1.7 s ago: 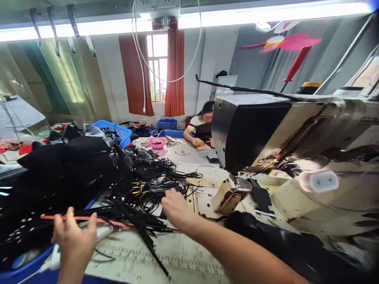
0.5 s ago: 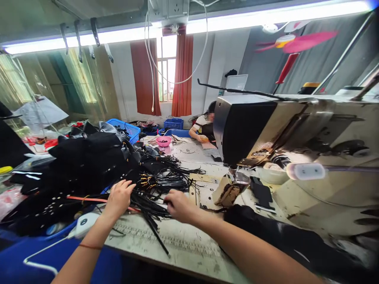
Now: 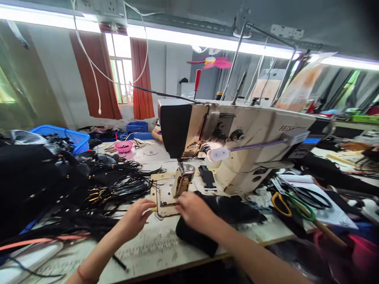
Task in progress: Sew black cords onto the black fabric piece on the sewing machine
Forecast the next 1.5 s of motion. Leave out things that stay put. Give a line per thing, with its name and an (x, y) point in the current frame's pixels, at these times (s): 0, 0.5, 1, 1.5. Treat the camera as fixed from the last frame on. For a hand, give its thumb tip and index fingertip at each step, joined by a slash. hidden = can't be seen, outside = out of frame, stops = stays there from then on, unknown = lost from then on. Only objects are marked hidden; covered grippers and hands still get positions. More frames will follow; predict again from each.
black fabric piece: (218, 215) (194, 216) (196, 195) (188, 182)
left hand: (150, 209)/(156, 206) (177, 190)/(185, 192) (189, 182)/(188, 182) (184, 168)/(186, 163)
right hand: (175, 210)/(175, 212) (203, 190)/(202, 194) (198, 168)/(200, 176) (189, 177)/(188, 166)

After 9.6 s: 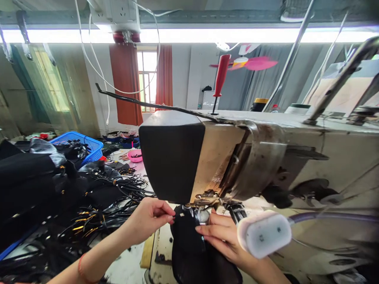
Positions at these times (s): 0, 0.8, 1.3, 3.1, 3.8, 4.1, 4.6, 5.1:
black fabric piece: (192, 252) (199, 252) (204, 254) (200, 243) (195, 253) (191, 261) (188, 260) (189, 254)
thin black cord: hidden hidden hidden hidden hidden (139, 236) (153, 227) (149, 220)
left hand: (174, 219)/(174, 219) (178, 227)/(196, 231) (179, 240)/(196, 234) (179, 221)/(193, 220) (174, 229)/(179, 212) (106, 241)/(109, 248) (147, 225)/(145, 222) (143, 222)/(145, 216)
right hand: (206, 234)/(196, 231) (206, 230)/(198, 222) (206, 226)/(196, 215) (207, 217)/(208, 207) unknown

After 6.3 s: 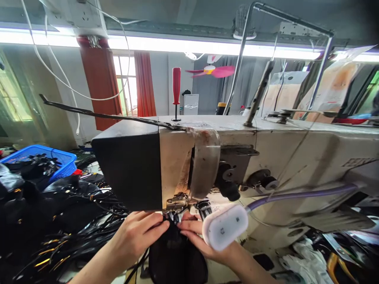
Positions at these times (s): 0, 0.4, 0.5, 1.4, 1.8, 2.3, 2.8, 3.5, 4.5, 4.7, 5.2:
black fabric piece: (175, 256) (177, 255) (180, 256) (174, 253) (174, 253) (173, 250) (173, 251) (172, 250) (166, 259) (164, 264) (167, 262)
thin black cord: (142, 256) hidden hidden hidden hidden hidden hidden hidden (137, 248) (135, 250) (139, 243)
thin black cord: hidden hidden hidden hidden hidden hidden hidden hidden (98, 266) outside (99, 266)
left hand: (155, 228)/(169, 225) (148, 239)/(172, 226) (154, 246)/(173, 225) (160, 234)/(173, 221) (157, 232)/(173, 223) (156, 228)/(172, 223) (156, 228)/(171, 223) (159, 225)/(170, 222) (82, 267)/(92, 270) outside outside/(85, 282)
right hand: (187, 234)/(177, 224) (186, 234)/(175, 222) (187, 235)/(175, 223) (183, 240)/(174, 238) (183, 242)/(173, 237) (183, 240)/(174, 235) (183, 242)/(176, 235) (182, 239)/(175, 234) (183, 229)/(176, 228) (179, 229)/(172, 232) (182, 230)/(174, 231)

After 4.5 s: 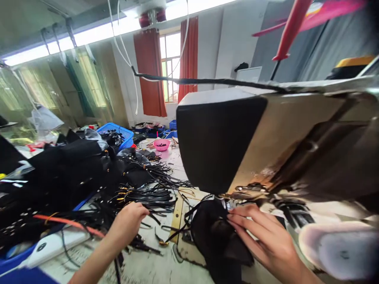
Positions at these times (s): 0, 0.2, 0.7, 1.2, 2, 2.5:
black fabric piece: (216, 241) (216, 245) (219, 244) (221, 241) (222, 237) (229, 240)
thin black cord: (153, 217) (141, 225) (152, 217) (214, 202) (205, 204) hidden
left hand: (143, 213)/(149, 217) (131, 219)/(136, 223) (143, 229)/(144, 223) (208, 201)/(216, 202) (214, 204)/(216, 204) (215, 216)/(224, 213)

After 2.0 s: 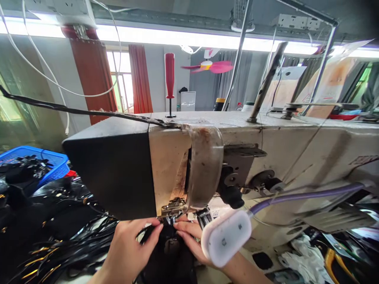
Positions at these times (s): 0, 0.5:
left hand: (159, 224)/(162, 224) (159, 239)/(167, 231)

